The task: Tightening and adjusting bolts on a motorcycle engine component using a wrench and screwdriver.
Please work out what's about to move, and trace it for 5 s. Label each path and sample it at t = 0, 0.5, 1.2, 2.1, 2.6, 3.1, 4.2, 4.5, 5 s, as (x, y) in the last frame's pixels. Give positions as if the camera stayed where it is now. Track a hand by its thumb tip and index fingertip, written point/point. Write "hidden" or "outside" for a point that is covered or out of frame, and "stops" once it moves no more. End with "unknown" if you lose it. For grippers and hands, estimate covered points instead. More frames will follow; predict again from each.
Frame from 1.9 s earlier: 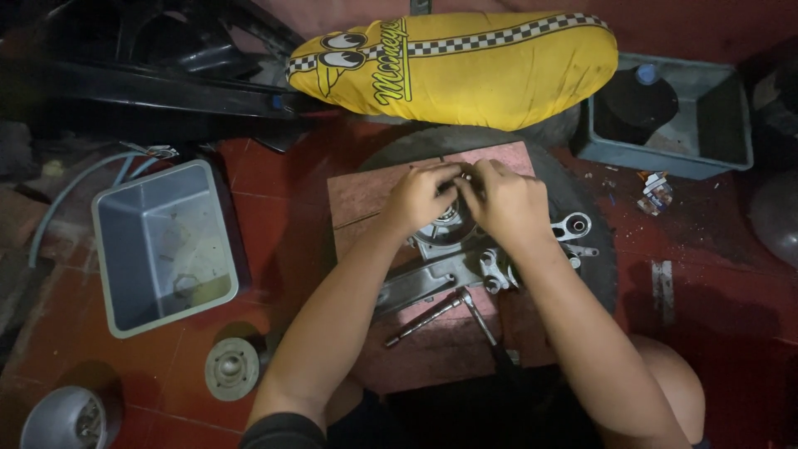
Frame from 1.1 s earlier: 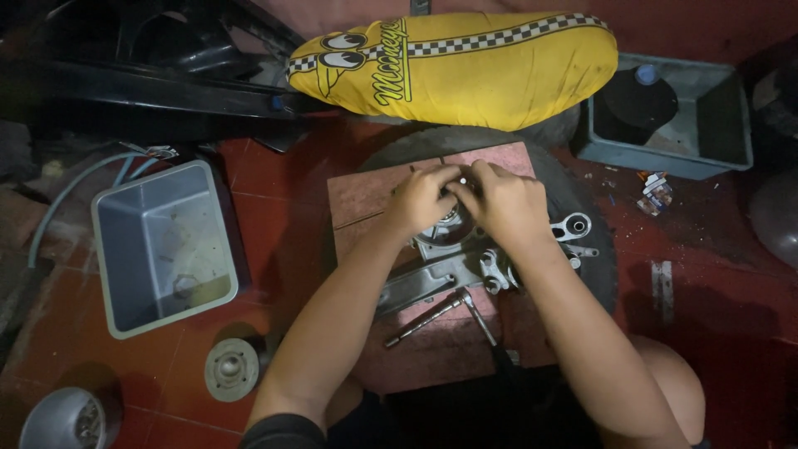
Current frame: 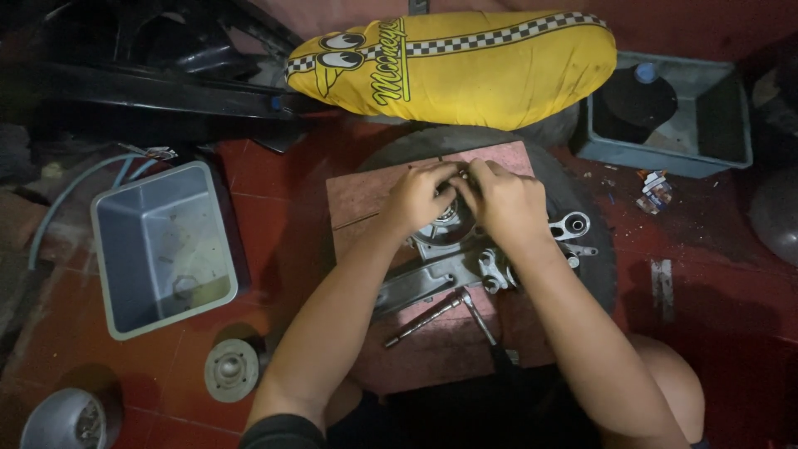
small shiny metal bolt: (463, 176) (462, 176) (461, 175) (462, 176) (465, 180) (457, 167) (420, 185) (422, 187) (416, 191)
left hand: (451, 188)/(462, 173) (452, 188)/(461, 172) (447, 186)/(458, 173) (453, 190)/(462, 172) (451, 190)/(464, 171) (442, 180)/(450, 160) (426, 198)/(424, 178) (417, 201)/(418, 187) (402, 208)/(402, 200)
right hand: (461, 183)/(476, 177) (461, 182)/(470, 173) (459, 184)/(473, 173) (459, 185)/(471, 176) (463, 186)/(475, 176) (455, 178)/(460, 163) (429, 195)/(424, 184) (423, 196)/(429, 185) (422, 200)/(421, 188)

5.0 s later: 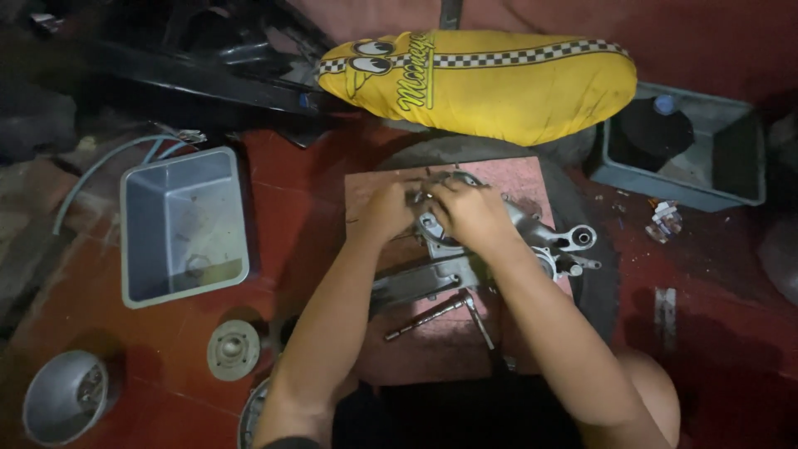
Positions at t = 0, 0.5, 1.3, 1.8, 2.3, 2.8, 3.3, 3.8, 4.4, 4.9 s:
left hand: (413, 210)/(413, 203) (427, 209)/(424, 200) (430, 206)/(427, 189) (427, 208)/(428, 194) (431, 207)/(425, 194) (429, 210)/(426, 197) (431, 208)/(430, 195) (426, 212)/(430, 195) (410, 212)/(428, 196) (417, 212)/(428, 195)

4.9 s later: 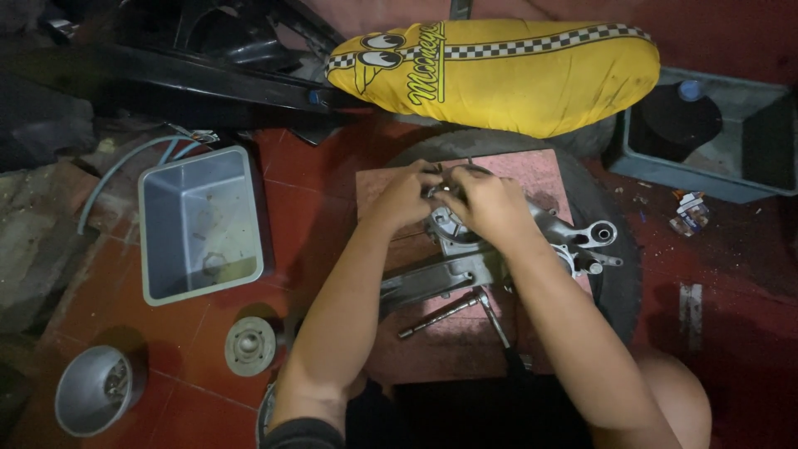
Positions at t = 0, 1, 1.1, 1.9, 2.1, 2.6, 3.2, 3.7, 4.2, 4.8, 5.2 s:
right hand: (447, 198)/(454, 181) (445, 202)/(448, 185) (443, 205)/(444, 182) (444, 201)/(452, 185) (447, 203)/(445, 189) (446, 199)/(448, 185) (446, 201)/(447, 185) (444, 203)/(448, 188) (444, 209)/(438, 185) (447, 202)/(448, 188) (448, 205)/(445, 192)

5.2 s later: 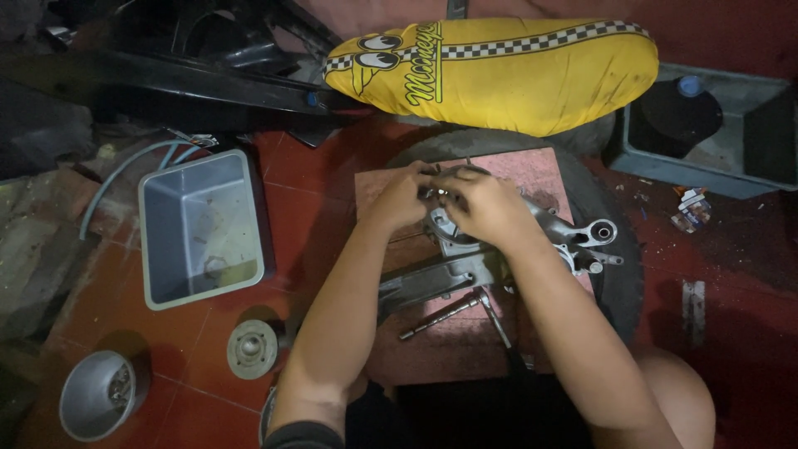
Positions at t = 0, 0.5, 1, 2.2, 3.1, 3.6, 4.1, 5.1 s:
left hand: (429, 207)/(440, 191) (429, 206)/(438, 189) (425, 207)/(435, 174) (438, 203)/(436, 178) (430, 208)/(441, 189) (435, 206)/(436, 192) (436, 203)/(437, 187) (431, 205)/(437, 186)

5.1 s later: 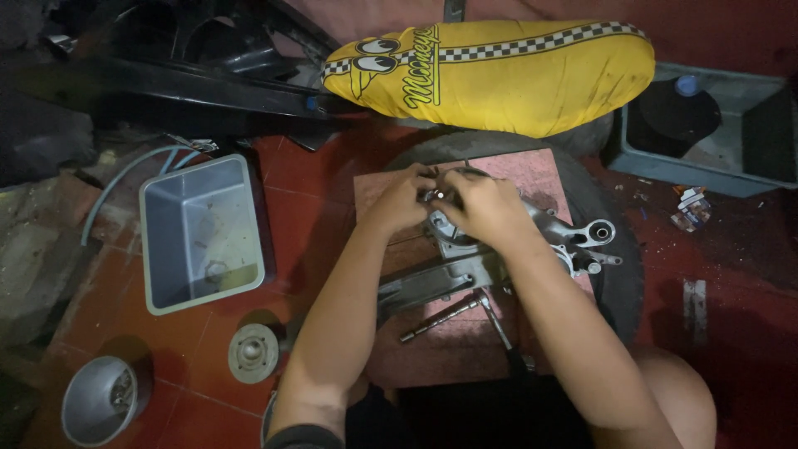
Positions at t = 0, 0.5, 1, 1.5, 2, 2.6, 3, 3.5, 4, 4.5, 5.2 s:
silver engine crankcase: (480, 251) (480, 251) (480, 251) (480, 251) (480, 251) (480, 251) (480, 251) (480, 251) (480, 251) (480, 251) (482, 268)
left hand: (430, 207)/(435, 188) (439, 205)/(434, 193) (441, 205)/(439, 196) (443, 208)/(436, 195) (431, 210)/(437, 180) (440, 207)/(437, 196) (430, 210)/(437, 191) (430, 210)/(437, 192) (429, 181)/(427, 150) (452, 294)/(458, 266) (465, 273)/(465, 255)
right hand: (441, 208)/(449, 190) (442, 210)/(443, 188) (443, 207)/(441, 194) (444, 206)/(444, 193) (443, 207)/(447, 194) (443, 206)/(446, 192) (439, 208)/(443, 197) (442, 208)/(444, 195) (475, 155)/(483, 154) (592, 203)/(597, 198) (531, 221)/(533, 209)

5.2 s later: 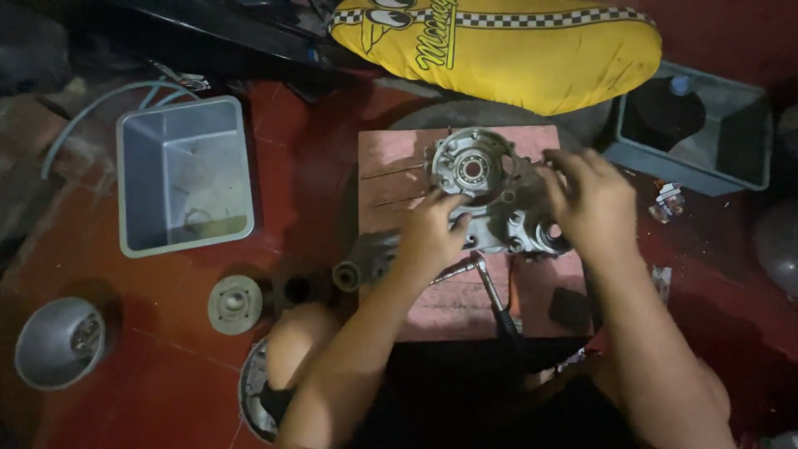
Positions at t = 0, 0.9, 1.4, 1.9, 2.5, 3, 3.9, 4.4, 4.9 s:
left hand: (468, 221)/(470, 204) (502, 189)/(512, 170) (486, 158)/(484, 142) (419, 156)/(421, 138) (431, 165)/(434, 148) stops
right hand: (543, 172)/(547, 160) (515, 181)/(517, 169) (518, 167)/(522, 156) (437, 126)/(439, 115) (429, 154)/(427, 142) (424, 159)/(430, 135) (433, 154)/(440, 142) stops

